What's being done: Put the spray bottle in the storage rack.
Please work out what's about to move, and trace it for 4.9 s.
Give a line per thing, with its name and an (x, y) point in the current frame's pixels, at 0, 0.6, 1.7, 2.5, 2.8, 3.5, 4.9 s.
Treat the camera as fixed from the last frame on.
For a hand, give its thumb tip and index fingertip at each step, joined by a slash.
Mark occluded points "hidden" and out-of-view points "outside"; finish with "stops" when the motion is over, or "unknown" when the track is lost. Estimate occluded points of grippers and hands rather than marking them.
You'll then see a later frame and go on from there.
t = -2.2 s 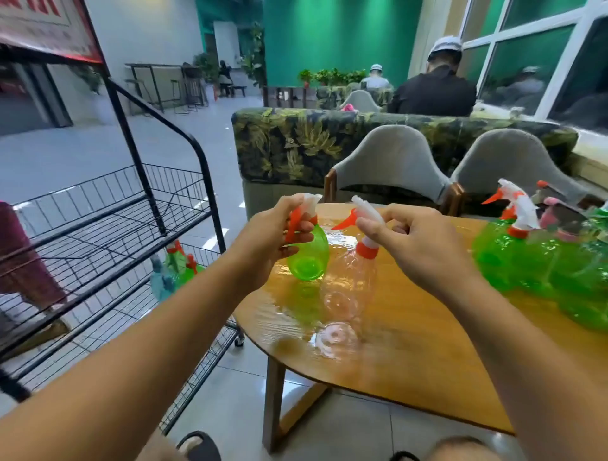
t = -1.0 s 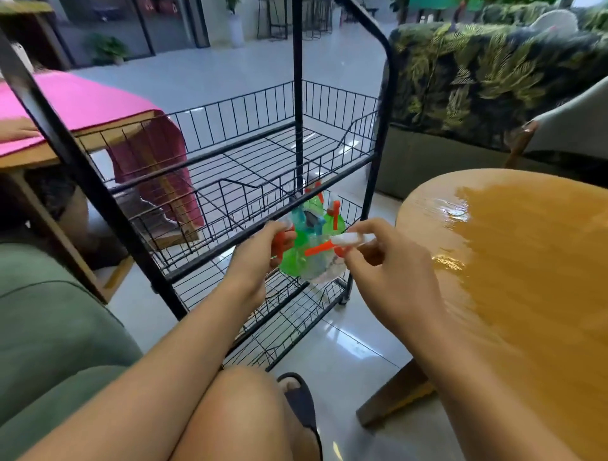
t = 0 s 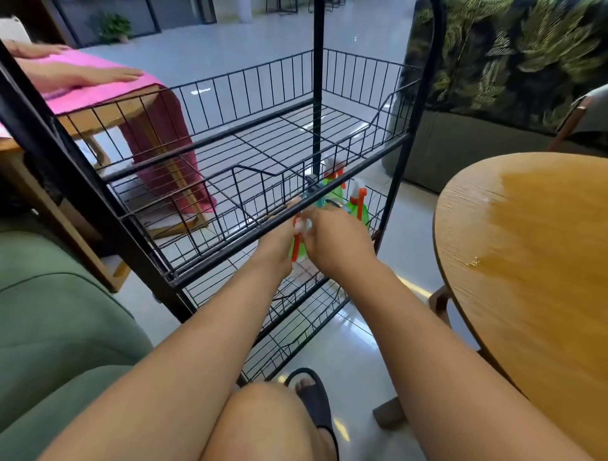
green spray bottle with white and orange head: (298, 247) (295, 227) (291, 223) stops
left hand: (303, 210)/(303, 219) (294, 221)/(301, 231) outside unknown
right hand: (309, 224)/(304, 214) (321, 231)/(324, 206) unknown

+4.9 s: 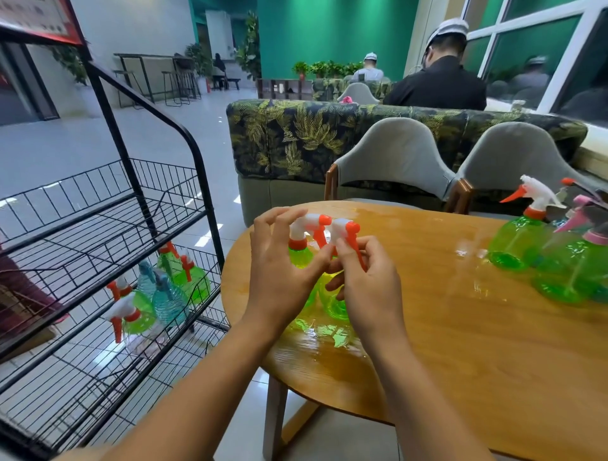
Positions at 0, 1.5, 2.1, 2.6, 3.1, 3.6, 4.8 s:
green spray bottle with white and orange head: (299, 266) (181, 304) (88, 358) (36, 342) (68, 345) (69, 339) (77, 347)
green spray bottle with white and orange head: (339, 280) (198, 315) (96, 325) (88, 352) (91, 349) (84, 348) (87, 363)
left hand: (328, 245)/(307, 211) (184, 239)/(221, 275) (73, 342)/(100, 346) (83, 336)/(86, 339) (68, 327)/(86, 334) (74, 316)/(83, 330) (52, 320)/(81, 338)
right hand: (344, 233)/(339, 250) (220, 276)/(218, 285) (114, 291)/(133, 324) (135, 322)/(120, 334) (147, 326)/(125, 335) (133, 329)/(107, 339) (98, 348)/(104, 353)

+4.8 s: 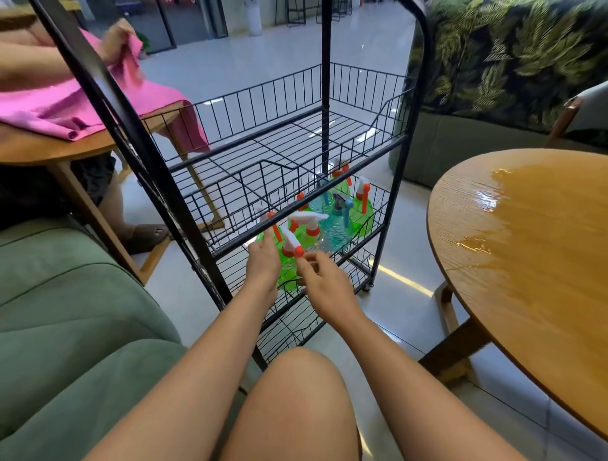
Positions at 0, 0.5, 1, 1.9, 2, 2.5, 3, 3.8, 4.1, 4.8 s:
left hand: (267, 217)/(275, 239) (282, 250)/(276, 253) (446, 264)/(449, 276) outside outside unknown
right hand: (300, 254)/(299, 260) (321, 259)/(320, 264) (575, 263)/(552, 261) unknown

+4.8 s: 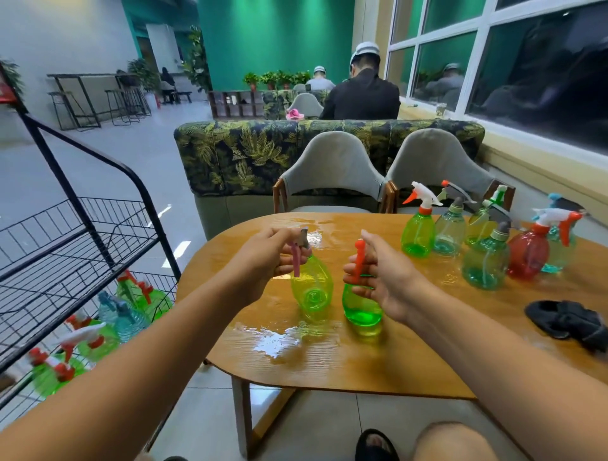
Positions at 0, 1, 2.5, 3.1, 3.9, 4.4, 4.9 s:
green spray bottle with pink and grey head: (311, 279) (66, 189) (78, 210) stops
deep green spray bottle with white and orange head: (363, 295) (111, 185) (110, 226) stops
green spray bottle with white and orange head: (419, 228) (419, 228) (419, 228) (419, 228) (416, 233) (364, 245) (241, 231)
teal spray bottle with grey head: (486, 258) (486, 258) (486, 258) (486, 258) (485, 252) (415, 245) (304, 252)
left hand: (297, 230)/(299, 237) (53, 141)/(61, 156) (164, 191)/(167, 196) (349, 209)/(346, 212) (417, 199)/(412, 191) (379, 210)/(375, 219) (235, 172)/(243, 205)
right hand: (361, 233)/(345, 258) (107, 129)/(96, 150) (188, 194)/(185, 217) (402, 190)/(395, 200) (480, 224)/(490, 217) (438, 214)/(424, 210) (321, 228)/(310, 236)

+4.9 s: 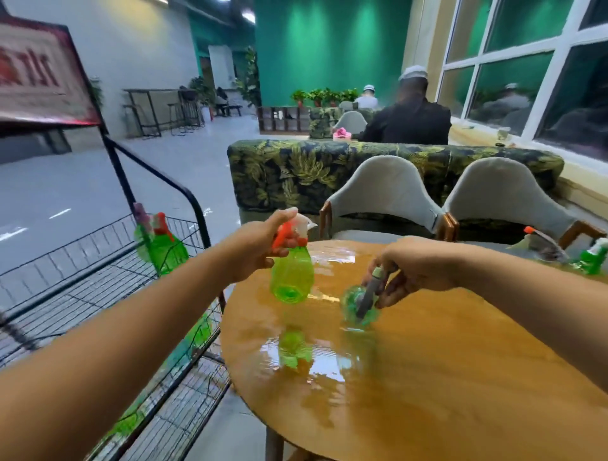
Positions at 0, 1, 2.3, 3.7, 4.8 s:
green spray bottle with white and orange head: (292, 266) (73, 236) (112, 257) hidden hidden
teal spray bottle with grey head: (362, 301) (108, 247) (116, 269) hidden hidden
pale teal spray bottle with orange-tipped grey head: (533, 279) (533, 279) (533, 279) (533, 279) (521, 294)
left hand: (295, 209)/(299, 242) (45, 162)/(70, 196) (95, 228)/(102, 254) (506, 267)/(498, 271) (539, 261)/(530, 272)
right hand: (384, 277)/(370, 284) (130, 207)/(140, 213) (125, 247)/(135, 244) outside outside

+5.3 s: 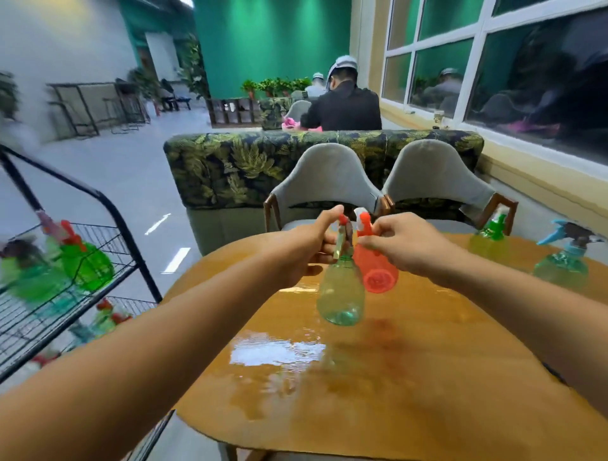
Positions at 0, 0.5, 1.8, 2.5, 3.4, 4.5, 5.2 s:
pale teal spray bottle with orange-tipped grey head: (341, 285) (68, 278) outside hidden hidden hidden hidden
red spray bottle with white head: (374, 260) (120, 260) outside outside hidden hidden hidden
yellow-green spray bottle with green head: (490, 240) (490, 240) (490, 240) (490, 240) (490, 240) (496, 245) (438, 232)
light blue spray bottle with blue trigger: (563, 263) (563, 263) (563, 263) (563, 263) (563, 263) (560, 270) (502, 273)
left hand: (342, 208)/(343, 246) (71, 196)/(92, 236) outside (13, 210)/(17, 215) (418, 225)/(418, 232) (510, 202)/(488, 224) (437, 181)/(434, 212)
right hand: (355, 238)/(367, 249) (119, 232)/(140, 243) outside (85, 257)/(105, 264) (506, 242)/(506, 252) (548, 220)/(540, 234) (513, 215)/(489, 249)

